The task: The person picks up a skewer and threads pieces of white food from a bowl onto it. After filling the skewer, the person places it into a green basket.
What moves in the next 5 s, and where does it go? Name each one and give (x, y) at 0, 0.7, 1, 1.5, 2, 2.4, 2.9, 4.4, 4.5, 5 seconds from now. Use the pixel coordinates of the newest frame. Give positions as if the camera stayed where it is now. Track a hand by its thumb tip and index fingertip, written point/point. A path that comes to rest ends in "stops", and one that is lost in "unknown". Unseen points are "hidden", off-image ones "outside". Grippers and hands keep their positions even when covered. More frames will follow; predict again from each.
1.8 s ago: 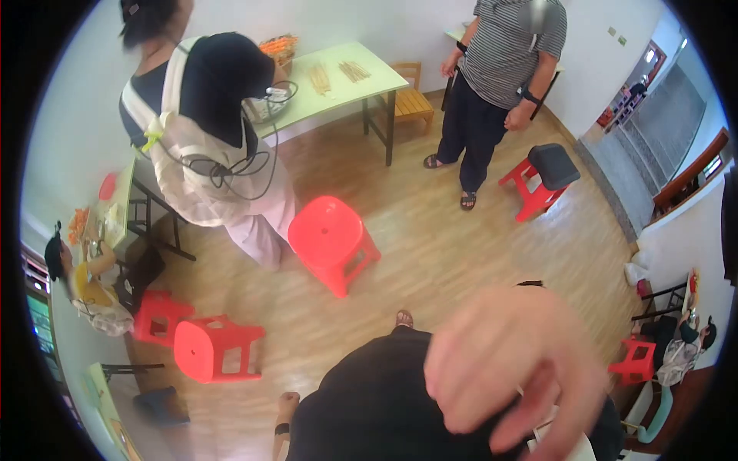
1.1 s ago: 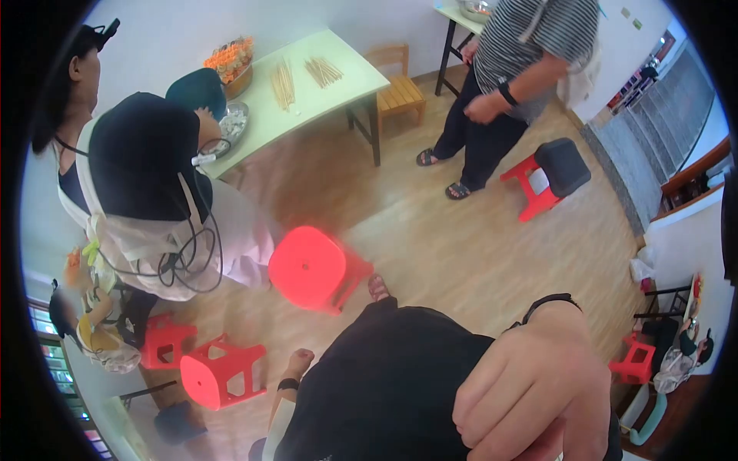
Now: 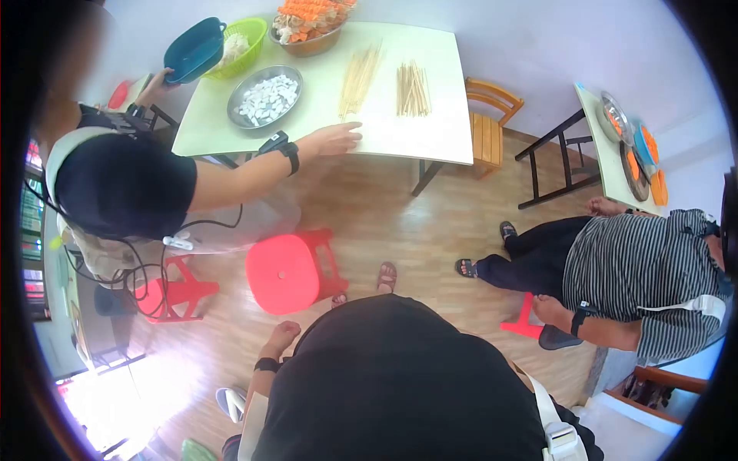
bamboo skewer: hidden hidden hidden hidden hidden (396, 89) (365, 79) (238, 59) (237, 58) (227, 60)
white food piece: (349, 130) (349, 130) (349, 130) (349, 130) (317, 130) (290, 131) (256, 134) (225, 58) (220, 56) (207, 58)
left hand: (299, 330)/(298, 328) (300, 332)/(300, 332) (286, 283)/(288, 284) (292, 149)/(298, 143) (346, 137)/(352, 130) (329, 126)/(334, 119) (256, 136)/(257, 131) (220, 60)/(222, 57) (217, 58)/(217, 55) (205, 60)/(204, 57)
right hand: (441, 322)/(437, 326) (425, 285)/(424, 291) (413, 229)/(412, 233) (396, 126)/(396, 128) (408, 99)/(411, 105) (395, 93)/(397, 96) (358, 106)/(362, 107) (246, 63)/(244, 60) (240, 59)/(238, 57) (235, 61)/(231, 58)

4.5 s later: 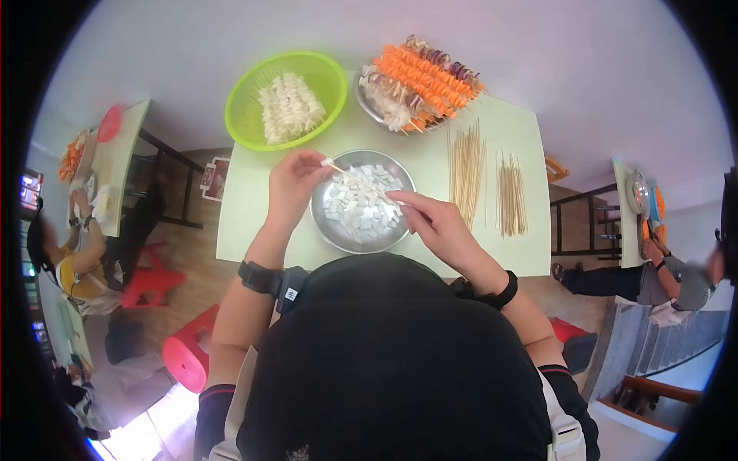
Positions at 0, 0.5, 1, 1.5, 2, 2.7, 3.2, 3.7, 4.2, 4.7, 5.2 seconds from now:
bamboo skewer: (384, 195) (372, 200) (369, 206) (351, 209) (324, 224) (322, 226) (334, 218) (338, 215) (301, 189) (284, 175) (282, 167)
white food piece: (327, 161) (310, 168) (309, 168) (289, 178) (257, 207) (255, 202) (257, 172) (264, 164) (279, 169) (290, 175) (296, 176)
left hand: (327, 169)/(322, 159) (312, 177)/(306, 166) (311, 180)/(304, 168) (291, 188)/(284, 178) (257, 219)/(249, 207) (256, 214)/(249, 203) (256, 188)/(250, 176) (265, 182)/(259, 171) (277, 184)/(272, 173) (287, 186)/(282, 178) (294, 190)/(289, 179)
right hand: (407, 212)/(393, 198) (399, 216)/(384, 201) (393, 221)/(377, 207) (370, 222)/(369, 215) (350, 231)/(346, 220) (339, 234)/(339, 230) (336, 217)/(335, 223) (329, 209)/(332, 213) (319, 195)/(315, 207) (326, 206)/(324, 226) (315, 184)/(307, 206)

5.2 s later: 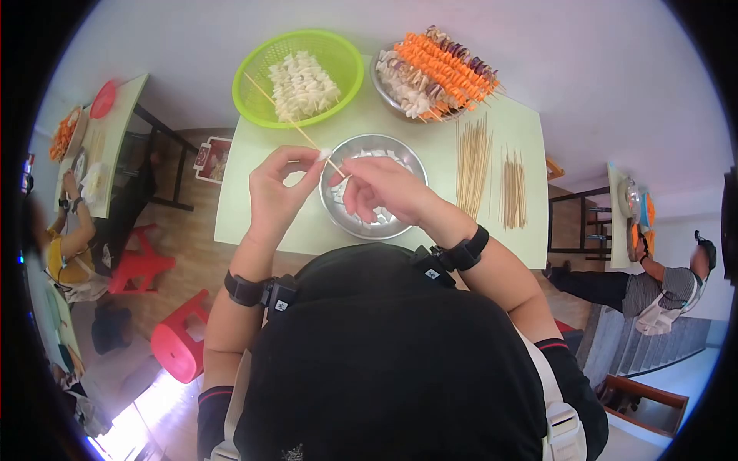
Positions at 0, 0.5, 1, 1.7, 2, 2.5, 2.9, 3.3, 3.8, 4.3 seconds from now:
bamboo skewer: (311, 142) (310, 132) (318, 145) (364, 175) (408, 171) (465, 232) (469, 250) (463, 252) (466, 251) (450, 217)
white food piece: (324, 153) (331, 149) (354, 174) (392, 199) (426, 218) (473, 246) (476, 260) (472, 261) (475, 259) (468, 230)
white food piece: hidden hidden hidden hidden hidden hidden hidden hidden (406, 198) (401, 180)
left hand: (322, 167)/(317, 155) (323, 161)/(319, 148) (303, 126)/(308, 122) (341, 146)/(340, 134) (399, 157)/(400, 153) (381, 185)/(381, 180) (380, 205)/(381, 198) (406, 206)/(408, 193) (405, 201)/(407, 193) (399, 185)/(400, 174)
right hand: (348, 162)/(337, 186) (349, 162)/(347, 186) (406, 194)/(397, 194) (302, 210)/(311, 183) (410, 182)/(412, 163) (471, 248)/(467, 242) (475, 265)/(471, 260) (471, 264)/(467, 259) (474, 263)/(469, 258) (469, 235)/(463, 229)

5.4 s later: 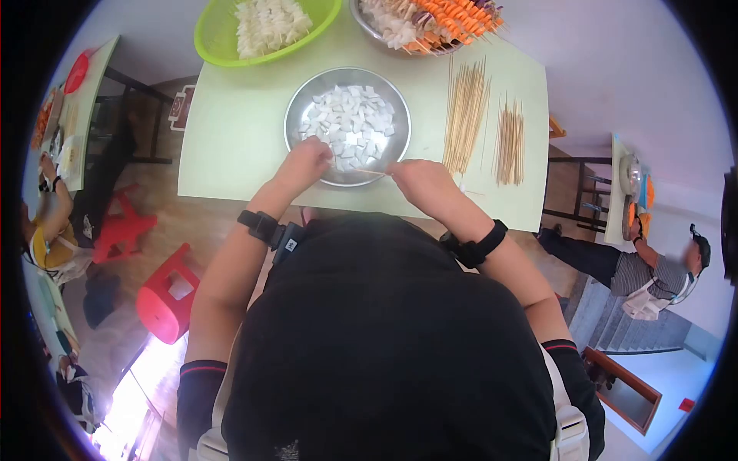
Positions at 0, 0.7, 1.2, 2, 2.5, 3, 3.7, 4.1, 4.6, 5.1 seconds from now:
bamboo skewer: (369, 172) (364, 155) (351, 142) (338, 137) (345, 128) (355, 125) (359, 123) (358, 125) (360, 129) (326, 96)
white food piece: hidden hidden hidden (402, 201) (404, 192) (405, 181) hidden hidden hidden hidden
white food piece: (330, 159) (326, 145) (305, 118) (292, 88) (293, 75) (296, 68) (300, 68) (301, 76) (302, 78) (294, 68)
left hand: (325, 164)/(328, 156) (325, 151)/(322, 146) (305, 126)/(300, 120) (288, 100)/(286, 89) (289, 87)/(287, 78) (294, 79)/(291, 70) (299, 79)/(293, 72) (298, 87)/(292, 79) (299, 90)/(294, 81) (291, 81)/(286, 71)
right hand: (403, 178)/(396, 174) (380, 163)/(375, 157) (361, 151)/(358, 144) (335, 132)/(334, 132) (334, 122)/(333, 129) (336, 111)/(335, 121) (334, 101)/(337, 107) (326, 102)/(327, 114) (327, 105)/(328, 117) (335, 90)/(328, 106)

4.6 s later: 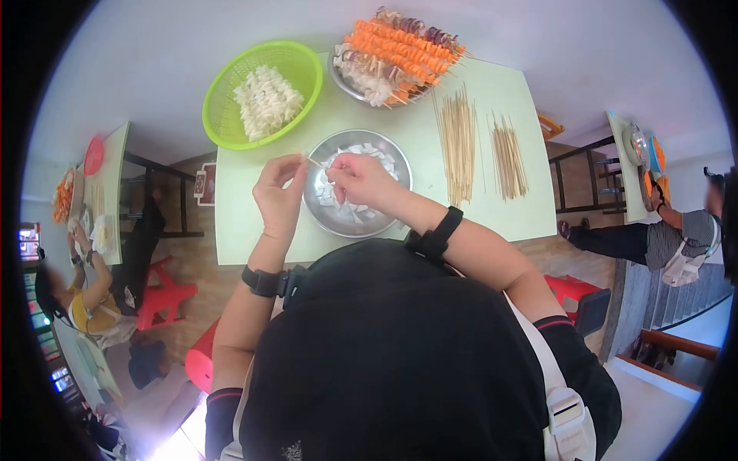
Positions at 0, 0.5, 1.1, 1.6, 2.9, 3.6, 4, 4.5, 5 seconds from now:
bamboo skewer: (361, 188) (326, 167) (318, 194) (328, 209) (312, 198) (295, 187) (268, 143) (256, 154) (255, 160)
white food piece: hidden hidden (362, 216) (367, 233) (359, 223) (340, 225) (320, 176) (296, 184) (292, 190)
white food piece: (304, 156) (296, 150) (263, 166) (272, 170) (247, 162) (285, 180) (265, 137) (267, 157) hidden
left hand: (305, 166)/(298, 159) (296, 161)/(290, 154) (262, 176)/(257, 167) (273, 180)/(268, 169) (237, 143)/(256, 142) (279, 159)/(290, 170) (257, 122)/(268, 130) (259, 139)/(273, 152) (273, 159)/(285, 175)
right hand: (329, 174)/(333, 183) (332, 162)/(330, 174) (366, 220)/(363, 234) (376, 243)/(373, 258) (373, 229)/(376, 252) (354, 225)/(362, 249) (329, 181)/(335, 204) (306, 188)/(313, 213) (302, 196)/(315, 223)

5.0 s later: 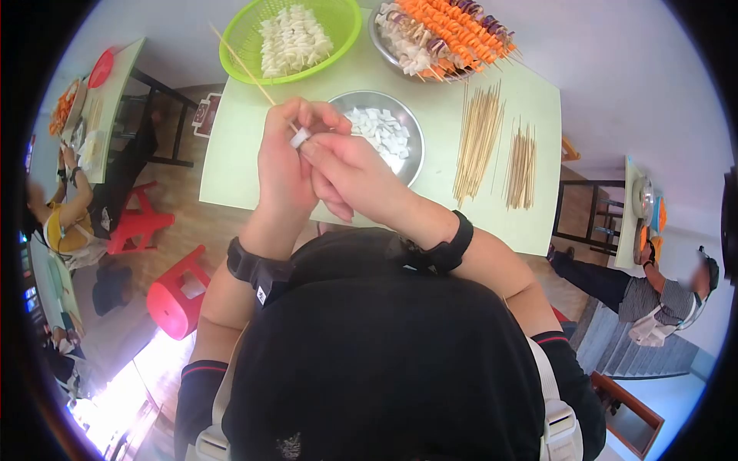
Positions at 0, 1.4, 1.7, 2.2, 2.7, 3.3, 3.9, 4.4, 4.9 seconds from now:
bamboo skewer: (265, 95) (403, 169) (408, 170) (396, 170) (379, 158) (360, 147) (349, 141) (344, 135) (333, 131)
white food piece: (300, 138) (436, 199) (440, 201) (436, 202) (430, 193) (408, 179) (407, 188) (405, 177) (396, 184)
white food piece: hidden (428, 191) (431, 194) (426, 195) (419, 186) (388, 166) (386, 169) (386, 163) (377, 167)
white food piece: hidden hidden hidden (339, 134) (319, 121) (303, 108) (283, 93) (274, 93) (265, 91)
left hand: (287, 99)/(296, 119) (354, 170)/(359, 160) (363, 175)/(364, 168) (340, 140)/(335, 137) (319, 126)/(314, 121) unknown
right hand: (310, 148)/(316, 182) (444, 201)/(439, 213) (447, 205)/(440, 216) (443, 206)/(435, 217) (438, 197)/(432, 209) (431, 192)/(426, 202) (419, 190)/(414, 200) (420, 182)/(414, 188) (410, 174)/(402, 185)

